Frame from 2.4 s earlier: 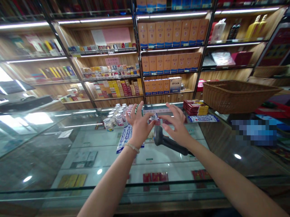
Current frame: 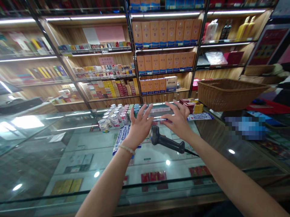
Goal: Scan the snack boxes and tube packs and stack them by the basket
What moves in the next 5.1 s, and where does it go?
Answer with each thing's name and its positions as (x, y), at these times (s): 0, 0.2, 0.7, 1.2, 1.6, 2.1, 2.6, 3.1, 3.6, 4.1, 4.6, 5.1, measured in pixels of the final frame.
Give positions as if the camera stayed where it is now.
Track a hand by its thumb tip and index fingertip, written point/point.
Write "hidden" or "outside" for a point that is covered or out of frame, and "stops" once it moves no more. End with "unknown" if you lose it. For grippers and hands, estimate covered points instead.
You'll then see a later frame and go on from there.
blue and white tube pack: (158, 119) (159, 117) (159, 116) (156, 115) (149, 114) (149, 115) (149, 115) (143, 114) stops
black handheld barcode scanner: (165, 141) (165, 141) (165, 141) (165, 141) (165, 141) (165, 141) (161, 138) (166, 118) (166, 126) (162, 130) stops
left hand: (151, 122)/(155, 121) (152, 123)/(153, 116) (150, 121)/(151, 117) (146, 119)/(147, 117) (141, 118)/(141, 117) (141, 120)/(142, 117) (141, 120)/(142, 117) (136, 119)/(137, 117) stops
right hand: (162, 120)/(161, 120) (163, 116)/(164, 117) (164, 115)/(166, 120) (165, 114)/(165, 107) (161, 120)/(165, 110) (158, 150)/(162, 126) (158, 146)/(162, 136) (165, 125)/(164, 117) (161, 134)/(163, 130) (159, 140)/(159, 134) (160, 140)/(160, 136) (161, 138)/(162, 130)

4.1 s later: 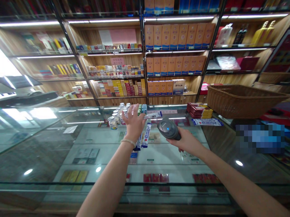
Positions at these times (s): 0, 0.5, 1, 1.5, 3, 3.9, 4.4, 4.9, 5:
blue and white tube pack: (153, 115) (153, 115) (152, 115) (153, 115) (155, 115) (167, 117) (170, 118) (167, 121) (167, 121)
black handheld barcode scanner: (172, 131) (172, 132) (171, 131) (171, 133) (176, 140) stops
left hand: (144, 120)/(145, 117) (145, 120)/(146, 118) (145, 119)/(145, 117) (146, 119)/(146, 117) (148, 120)/(149, 117) (158, 122)/(160, 118) (160, 121)/(161, 117) (162, 119)/(161, 120) (165, 122)/(161, 122)
right hand: (166, 141)/(166, 135) (167, 141)/(167, 137) (168, 139)/(169, 131) (173, 140)/(173, 134) (164, 139)/(169, 121) (170, 120)/(167, 114) (173, 119)/(172, 114) (169, 123)/(168, 120) (169, 123)/(168, 120)

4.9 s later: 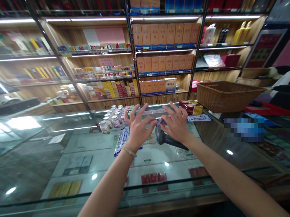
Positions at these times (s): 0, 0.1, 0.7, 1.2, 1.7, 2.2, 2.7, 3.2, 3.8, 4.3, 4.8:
blue and white tube pack: (160, 121) (160, 121) (161, 120) (166, 116) (160, 112) (161, 114) (179, 111) (204, 114) stops
left hand: (155, 120)/(154, 121) (158, 123)/(155, 123) (158, 121)/(156, 120) (161, 126)/(156, 120) (149, 119)/(148, 121) (148, 119)/(147, 121) (165, 114)/(163, 116) (191, 116)/(189, 118) (191, 119)/(188, 118) (191, 118)/(187, 114) (191, 118)/(189, 116)
right hand: (163, 123)/(161, 120) (162, 123)/(161, 120) (162, 119)/(163, 116) (172, 108)/(171, 110) (170, 112)/(175, 105) (173, 110)/(174, 113) (190, 107)/(189, 109) (214, 111)/(212, 114) (213, 116)/(210, 116) (211, 114)/(209, 113) (208, 115)/(207, 113)

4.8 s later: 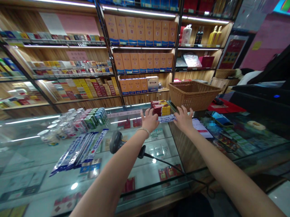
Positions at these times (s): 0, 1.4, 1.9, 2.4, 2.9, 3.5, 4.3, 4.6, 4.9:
left hand: (158, 122)/(157, 120) (160, 124)/(156, 111) (155, 122)/(151, 108) (125, 117)/(122, 105) (96, 127)/(93, 116) (90, 138)/(90, 130) (86, 141)/(86, 133) (81, 142)/(81, 132) (79, 145)/(80, 135)
right hand: (175, 118)/(174, 116) (169, 120)/(169, 109) (169, 121)/(168, 110) (147, 117)/(148, 106) (124, 122)/(127, 112) (123, 127)/(126, 118) (101, 145)/(101, 134) (104, 153)/(97, 146) (106, 152)/(97, 149)

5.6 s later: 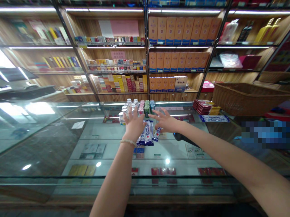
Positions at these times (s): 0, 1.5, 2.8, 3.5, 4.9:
blue and white tube pack: (158, 131) (173, 110) (177, 124) (175, 120) (178, 119)
left hand: (144, 124)/(144, 117) (146, 115)/(147, 111) (166, 123)/(169, 115) (161, 118)/(159, 119) (170, 123)/(169, 119)
right hand: (161, 132)/(157, 130) (173, 112)/(171, 110) (172, 124)/(173, 125) (177, 128)/(173, 110) (181, 120)/(182, 122)

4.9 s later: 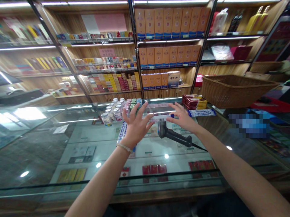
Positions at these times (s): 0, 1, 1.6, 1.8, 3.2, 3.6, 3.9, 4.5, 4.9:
black handheld barcode scanner: (172, 135) (172, 135) (166, 131) (165, 131) (163, 132) (163, 131) (163, 131) (164, 126) (164, 128)
blue and white tube pack: (160, 118) (151, 115) (151, 115) (152, 115) (144, 114) stops
left hand: (153, 122)/(152, 118) (145, 118)/(143, 116) (144, 119)/(143, 116) (145, 119)/(144, 116) (138, 117)/(136, 115) stops
right hand: (165, 119)/(167, 120) (164, 140)/(168, 119) (165, 139)/(169, 127) (165, 138)/(169, 129) (165, 142)/(160, 130) (165, 142)/(161, 131) (165, 141)/(162, 134) (165, 135)/(164, 125) (168, 133)/(168, 127)

